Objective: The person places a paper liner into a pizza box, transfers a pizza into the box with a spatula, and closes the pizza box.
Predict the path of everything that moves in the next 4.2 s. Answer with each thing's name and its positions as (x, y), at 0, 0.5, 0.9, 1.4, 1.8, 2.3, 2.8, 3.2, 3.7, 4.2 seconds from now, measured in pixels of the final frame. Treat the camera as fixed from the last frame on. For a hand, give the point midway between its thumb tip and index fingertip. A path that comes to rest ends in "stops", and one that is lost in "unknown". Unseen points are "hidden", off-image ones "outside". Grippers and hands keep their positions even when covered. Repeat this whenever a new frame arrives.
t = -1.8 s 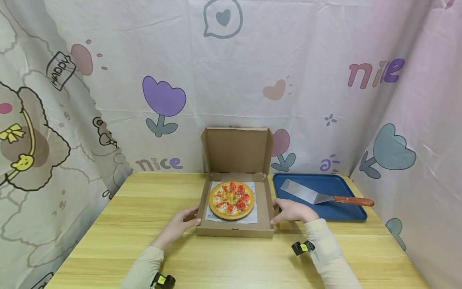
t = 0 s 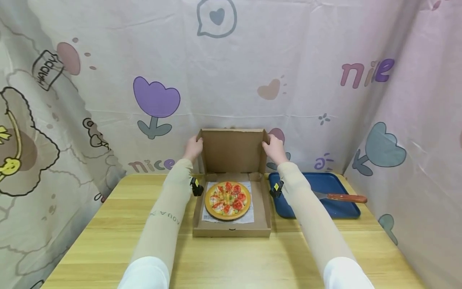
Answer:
left hand: (195, 136) (196, 132) (198, 129) (198, 133) (199, 132) (198, 127) (198, 130) (197, 134) (195, 139) (196, 146)
right hand: (261, 139) (261, 138) (263, 131) (260, 138) (256, 131) (258, 129) (259, 131) (258, 136) (257, 144) (257, 149)

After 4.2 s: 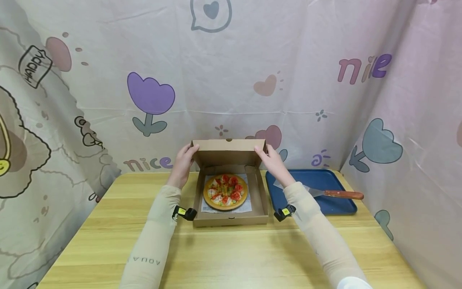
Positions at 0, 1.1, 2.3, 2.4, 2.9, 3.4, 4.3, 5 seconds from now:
cardboard pizza box: (230, 180) (230, 185) (230, 191) stops
left hand: (192, 144) (192, 156) (190, 167) (191, 169) (192, 176) (192, 181) (194, 192) (194, 199)
right hand: (254, 146) (258, 156) (256, 170) (256, 171) (257, 176) (256, 181) (255, 193) (255, 199)

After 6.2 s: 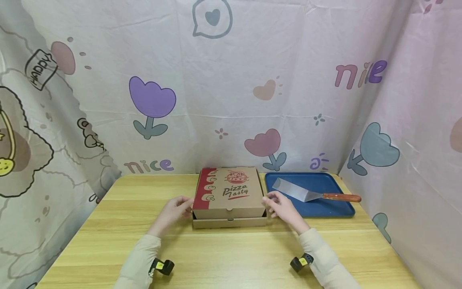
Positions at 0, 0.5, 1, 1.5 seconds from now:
left hand: (187, 203) (186, 209) (187, 213) (188, 213)
right hand: (260, 199) (261, 207) (261, 209) (261, 211)

